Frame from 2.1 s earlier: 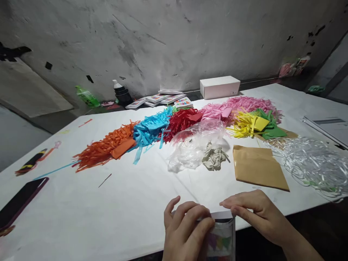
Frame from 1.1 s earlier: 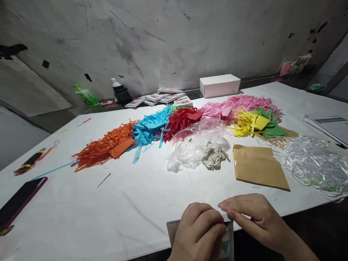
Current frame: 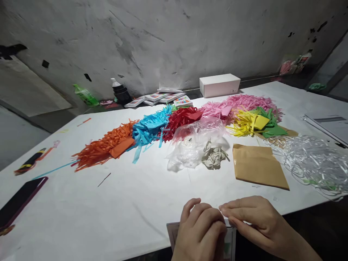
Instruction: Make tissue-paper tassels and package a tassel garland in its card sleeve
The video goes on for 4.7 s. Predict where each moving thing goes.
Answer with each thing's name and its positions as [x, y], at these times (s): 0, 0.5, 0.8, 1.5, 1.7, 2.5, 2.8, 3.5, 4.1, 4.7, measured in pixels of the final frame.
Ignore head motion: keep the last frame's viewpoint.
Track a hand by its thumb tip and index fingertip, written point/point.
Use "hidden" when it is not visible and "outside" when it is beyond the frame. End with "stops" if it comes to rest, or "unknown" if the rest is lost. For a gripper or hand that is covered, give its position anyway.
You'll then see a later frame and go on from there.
tassel garland packet with printed card in clear sleeve: [204, 246] [203, 248] [202, 249] [203, 230] [191, 217] [166, 190] [182, 197] [192, 197] [162, 177] [174, 165]
left hand: [218, 223]/[225, 231] [226, 225]/[233, 231] [219, 224]/[224, 227] [193, 194]/[196, 191] [184, 167]/[188, 165] [160, 166]/[167, 159] [178, 149]/[179, 153] [183, 160]/[183, 164] [164, 145]/[161, 142] [257, 164]/[249, 162]
right hand: [231, 221]/[220, 228] [231, 221]/[223, 230] [233, 233]/[221, 220] [215, 186]/[211, 186] [214, 166]/[205, 163] [200, 155]/[192, 155] [180, 184]/[175, 164] [180, 193]/[185, 168] [237, 164]/[231, 156] [251, 169]/[251, 152]

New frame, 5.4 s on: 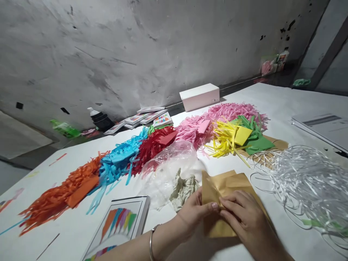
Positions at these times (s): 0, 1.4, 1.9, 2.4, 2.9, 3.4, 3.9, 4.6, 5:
tassel garland packet with printed card in clear sleeve: [116, 233] [116, 233] [116, 233] outside outside [114, 260] [115, 260] outside outside
tan folded tissue sheets: [229, 204] [231, 204] [230, 199] [227, 189] stops
left hand: [221, 206]/[221, 192] [221, 206]/[220, 195] [216, 205]/[215, 187] [114, 215]/[117, 204] [126, 226]/[125, 213] [127, 226]/[126, 213] [127, 225]/[127, 212] [126, 224]/[125, 212] [125, 203]/[130, 201]
right hand: [225, 206]/[219, 203] [226, 211]/[222, 210] [239, 224]/[235, 223] [161, 209]/[167, 212] [115, 209]/[125, 207] [129, 213]/[132, 210] [136, 212]/[135, 209] [127, 208]/[131, 206] [125, 208]/[128, 212]

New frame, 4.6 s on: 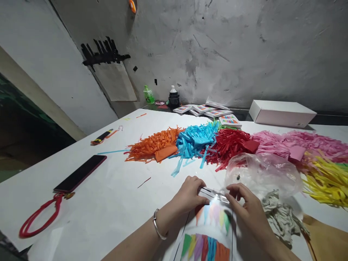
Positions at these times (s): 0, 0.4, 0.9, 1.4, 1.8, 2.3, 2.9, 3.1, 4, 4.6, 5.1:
tassel garland packet with printed card in clear sleeve: [207, 232] [211, 234] [213, 234] [215, 231] [215, 239] outside outside outside outside outside hidden
crumpled clear plastic bag: [264, 181] [264, 181] [264, 174] [257, 177] [255, 186] stops
left hand: [210, 203]/[206, 190] [226, 186]/[223, 186] [231, 181]/[229, 185] [219, 162]/[218, 169] [212, 222]/[210, 196] [222, 231]/[218, 217] [237, 238]/[232, 224] [237, 238]/[231, 222] [234, 243]/[231, 227] [232, 259]/[237, 233] outside
right hand: [228, 193]/[227, 192] [230, 193]/[228, 197] [239, 198]/[234, 196] [253, 203]/[252, 193] [237, 224]/[245, 190] [248, 245]/[257, 211] [244, 231]/[246, 235] [245, 232]/[248, 237] [248, 227]/[250, 199] outside/[267, 241] outside

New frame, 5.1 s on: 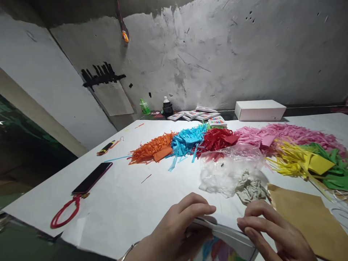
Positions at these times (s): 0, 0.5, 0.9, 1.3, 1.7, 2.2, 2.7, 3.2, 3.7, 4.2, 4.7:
tassel garland packet with printed card in clear sleeve: [222, 244] outside outside outside outside outside outside outside outside stops
left hand: [207, 232]/[218, 212] [214, 256]/[241, 240] outside/[245, 248] outside/[241, 245] outside/[238, 240] outside/[246, 256] outside/[245, 252] outside/[243, 251] outside/[244, 252] outside/[248, 255] outside/[243, 254]
right hand: [247, 232]/[242, 229] [250, 253]/[242, 258] [251, 260]/outside [254, 259]/outside [265, 258]/outside outside outside outside outside outside outside

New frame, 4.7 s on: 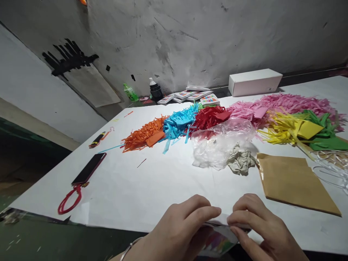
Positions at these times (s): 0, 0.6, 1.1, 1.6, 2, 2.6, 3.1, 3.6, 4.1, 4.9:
left hand: [204, 226]/[223, 214] [213, 230]/[225, 219] [204, 228]/[221, 218] [212, 230]/[224, 219] [204, 228]/[221, 216] [210, 231]/[225, 218] [205, 232]/[224, 215] [204, 229]/[223, 215] [205, 231]/[223, 219] [208, 232]/[223, 231]
right hand: [239, 224]/[234, 230] [237, 220]/[233, 234] [239, 224]/[233, 233] [235, 220]/[231, 235] [239, 221]/[235, 232] [231, 219]/[233, 239] [231, 219]/[231, 235] [232, 219]/[227, 229] [230, 221]/[234, 237] [232, 229]/[229, 237]

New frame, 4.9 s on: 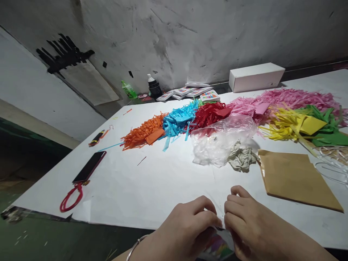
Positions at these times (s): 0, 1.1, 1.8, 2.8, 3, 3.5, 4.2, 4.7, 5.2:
tassel garland packet with printed card in clear sleeve: [216, 244] [217, 246] [215, 251] [214, 248] [210, 247] [210, 251] [199, 240] [218, 256] outside
left hand: [208, 229]/[224, 228] [205, 232]/[220, 234] [206, 234]/[221, 235] [207, 238]/[220, 231] [215, 232]/[215, 229] [216, 228]/[214, 232] [204, 216]/[203, 221] [218, 242]/[217, 245] [216, 255]/[215, 256]
right hand: [233, 226]/[231, 234] [235, 229]/[231, 237] [238, 229]/[234, 236] [233, 225]/[231, 235] [236, 225]/[233, 235] [230, 214]/[229, 194] [240, 223]/[231, 214] [222, 229]/[222, 243] [226, 236]/[226, 248]

